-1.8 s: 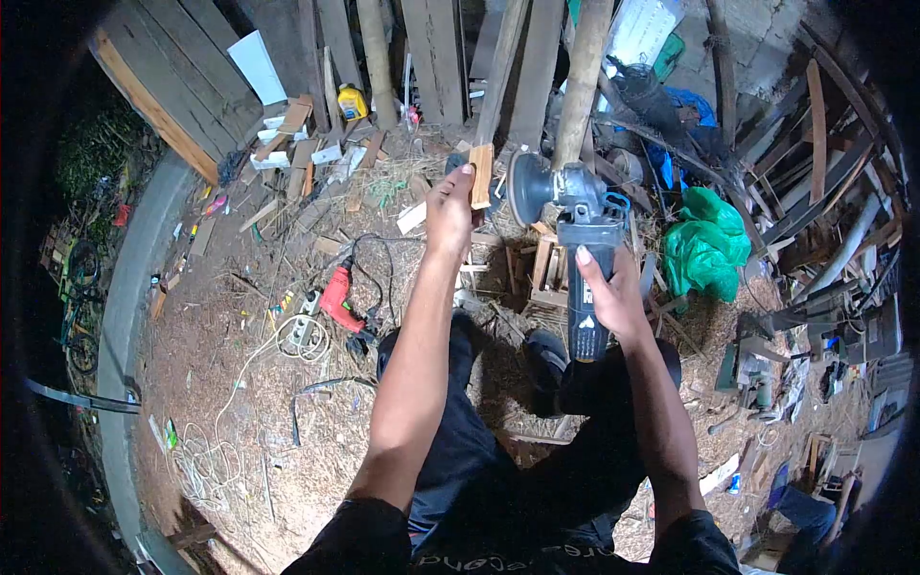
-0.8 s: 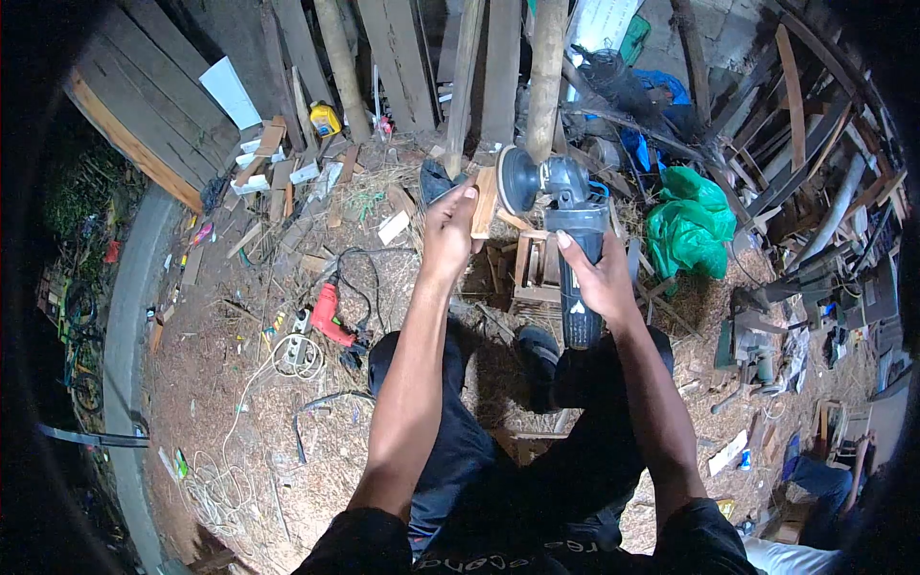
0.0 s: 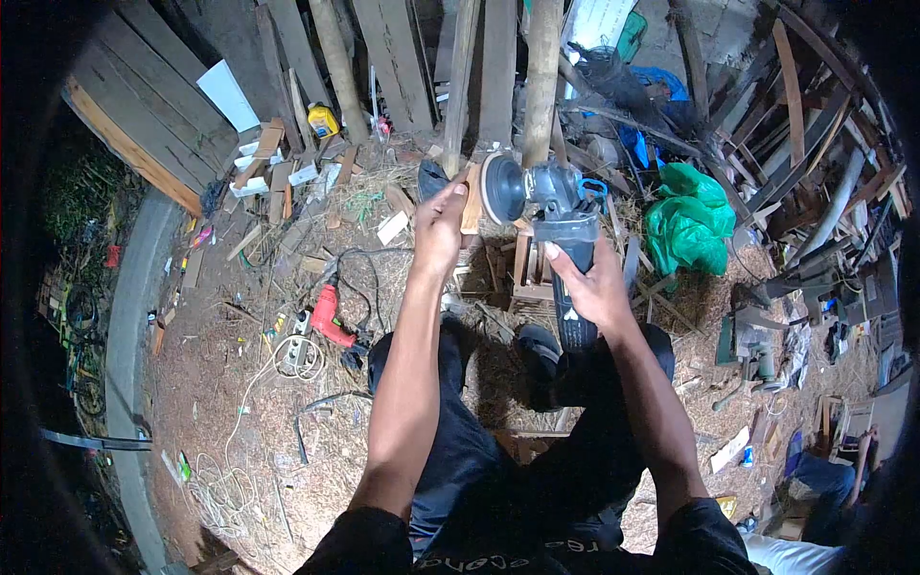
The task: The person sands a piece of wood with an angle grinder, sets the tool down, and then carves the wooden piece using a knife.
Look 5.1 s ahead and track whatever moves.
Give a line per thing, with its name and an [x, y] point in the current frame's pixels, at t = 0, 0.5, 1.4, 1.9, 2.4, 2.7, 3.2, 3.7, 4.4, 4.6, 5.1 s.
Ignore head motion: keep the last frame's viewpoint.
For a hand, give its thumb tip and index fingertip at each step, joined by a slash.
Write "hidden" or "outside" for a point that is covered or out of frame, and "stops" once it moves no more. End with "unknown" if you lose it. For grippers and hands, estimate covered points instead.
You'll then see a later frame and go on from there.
angle grinder with sanding disc: [566, 229] [571, 228] [585, 228] [580, 229] [587, 225] [571, 237] [589, 228] stops
left hand: [458, 185]/[471, 169] [463, 184]/[479, 174] [457, 183]/[473, 171] [468, 190]/[486, 180] [460, 188]/[480, 177] [460, 177]/[473, 164] [459, 181]/[474, 171] [467, 194]/[484, 185] [464, 193]/[483, 185] [459, 178]/[471, 167] [467, 193]/[486, 183]
right hand: [548, 249]/[563, 225] [554, 247]/[567, 221] [569, 244]/[583, 219] [560, 251]/[580, 221] [568, 242]/[586, 220] [553, 259]/[574, 226] [573, 246]/[587, 221] [583, 236]/[597, 217] [575, 240]/[591, 225] [573, 247]/[586, 225] [578, 239]/[593, 222]

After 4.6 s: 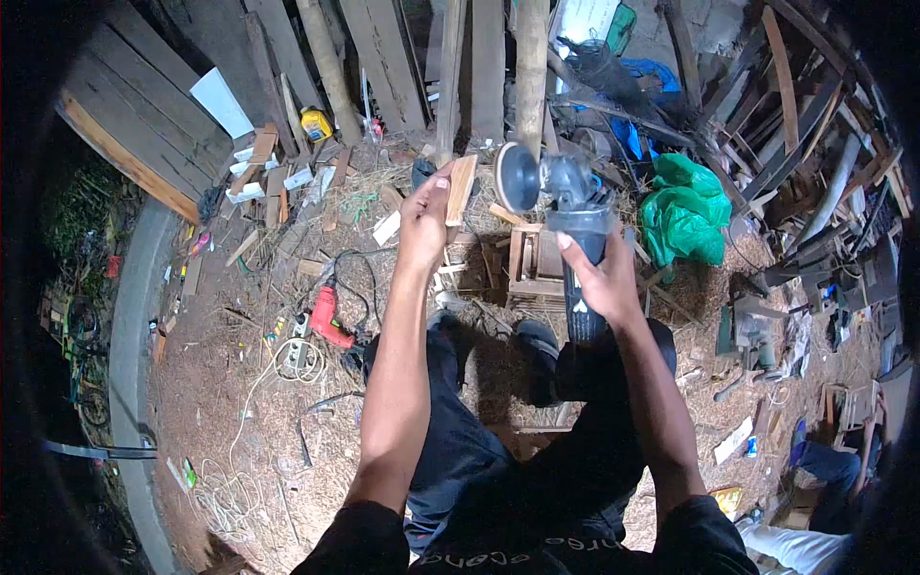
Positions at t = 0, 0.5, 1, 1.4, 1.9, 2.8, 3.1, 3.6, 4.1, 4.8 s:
angle grinder with sanding disc: [579, 220] [582, 215] [568, 231] [602, 212] [595, 215] [557, 234] [572, 229] [576, 225] stops
small flat wooden piece: [460, 190] [468, 204] [476, 220] [448, 192] [455, 194] stops
left hand: [445, 174]/[458, 164] [453, 189]/[473, 178] [456, 187]/[472, 174] [434, 183]/[453, 179] [441, 185]/[436, 163] [460, 198]/[457, 189] [453, 199]/[442, 195] [454, 204]/[442, 202] [460, 205]/[444, 204] [442, 204]/[428, 207]
right hand: [561, 238]/[575, 217] [566, 231]/[582, 213] [552, 250]/[566, 222] [587, 228]/[599, 206] [580, 228]/[591, 215] [542, 257]/[561, 230] [557, 248]/[572, 226] [558, 247]/[575, 222] stops

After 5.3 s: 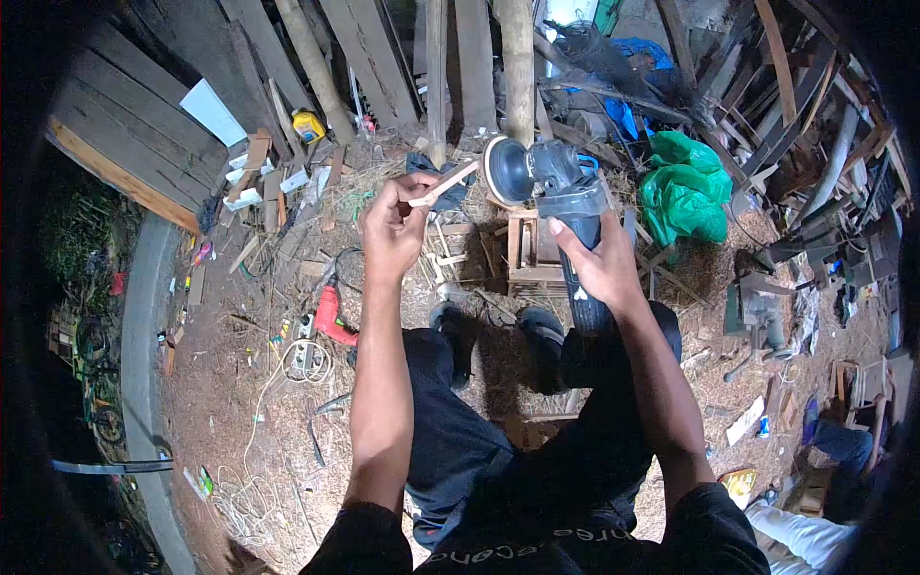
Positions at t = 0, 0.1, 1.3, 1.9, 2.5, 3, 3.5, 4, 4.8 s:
angle grinder with sanding disc: [571, 204] [569, 205] [579, 211] [543, 227] [541, 231] [547, 224] [565, 211] [619, 213] [612, 235]
small flat wooden piece: [446, 184] [445, 186] [433, 189] [440, 205] [436, 219] [436, 216] [441, 192] [531, 215] [560, 237]
left hand: [428, 199]/[416, 203] [429, 200]/[417, 204] [418, 181]/[418, 167] [437, 181]/[452, 167] [441, 191]/[455, 175] [438, 193]/[455, 179] [424, 182]/[422, 164] [518, 219]/[513, 214] [548, 251]/[542, 248]
right hand: [556, 227]/[573, 205] [553, 227]/[571, 203] [556, 234]/[569, 217] [528, 254]/[547, 216] [528, 264]/[551, 216] [532, 257]/[556, 212] [551, 241]/[576, 209] [604, 235]/[626, 222] [605, 254]/[629, 245]

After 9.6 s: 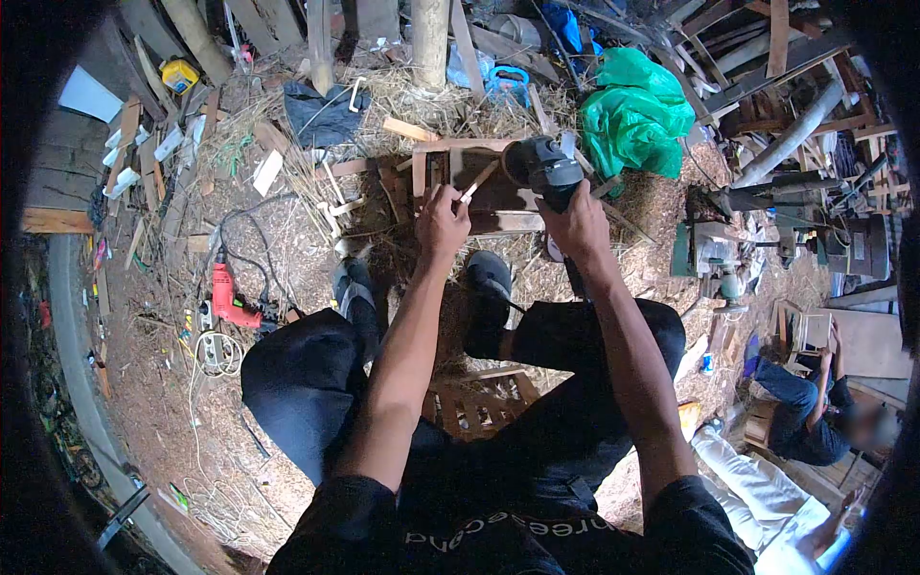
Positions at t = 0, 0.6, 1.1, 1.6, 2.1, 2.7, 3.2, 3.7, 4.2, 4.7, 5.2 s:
angle grinder with sanding disc: [555, 175] [552, 177] [546, 178] [545, 177] [580, 151] [558, 137] [536, 152] [508, 205] [438, 253] [433, 243] [431, 255]
small flat wooden piece: [479, 180] [478, 181] [475, 184] [474, 183] [434, 145] [224, 129] [206, 149] [222, 193] [262, 185] [285, 216] [289, 228]
left hand: [466, 200]/[457, 198] [463, 201]/[455, 199] [465, 201]/[457, 198] [465, 201]/[457, 198] [424, 171]/[412, 172] [193, 184]/[195, 186] [147, 174]/[166, 167] [174, 148]/[208, 147] [231, 136]/[257, 138] [269, 134]/[294, 137] [278, 138]/[301, 140]
right hand: [543, 203]/[577, 189] [541, 204]/[574, 189] [536, 207]/[566, 191] [535, 204]/[568, 190] [562, 174]/[598, 169] [527, 185]/[566, 143] [506, 196]/[535, 147] [470, 253]/[492, 192] [422, 320]/[434, 253] [418, 314]/[446, 231] [418, 327]/[449, 238]

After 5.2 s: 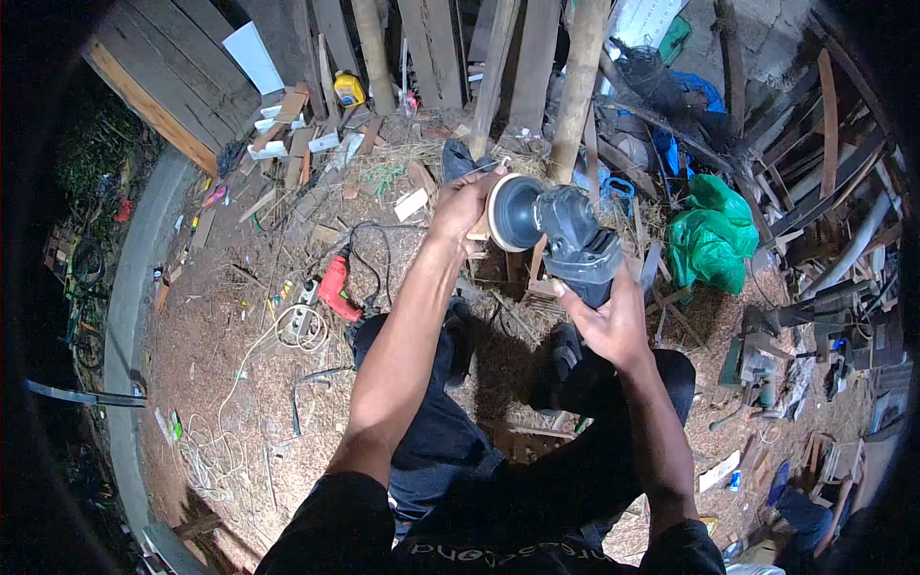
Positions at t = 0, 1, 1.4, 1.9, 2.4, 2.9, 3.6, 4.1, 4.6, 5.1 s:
angle grinder with sanding disc: [578, 250] [572, 253] [576, 245] [572, 250] [575, 250] [595, 245] [616, 242] [616, 240] [614, 240] [589, 256]
left hand: [498, 170]/[507, 177] [494, 168]/[503, 177] [492, 170]/[505, 177] [490, 173]/[504, 179] [491, 169]/[501, 179] [491, 170]/[500, 182] [510, 177]/[518, 190] [513, 178]/[521, 193] [514, 179]/[521, 195] [499, 173]/[511, 185]
right hand: [560, 286]/[587, 246] [555, 289]/[581, 250] [560, 282]/[586, 246] [557, 287]/[582, 249] [561, 284]/[585, 249] [577, 282]/[599, 244] [597, 276]/[621, 242] [598, 274]/[625, 242] [595, 276]/[621, 245] [576, 293]/[604, 256]

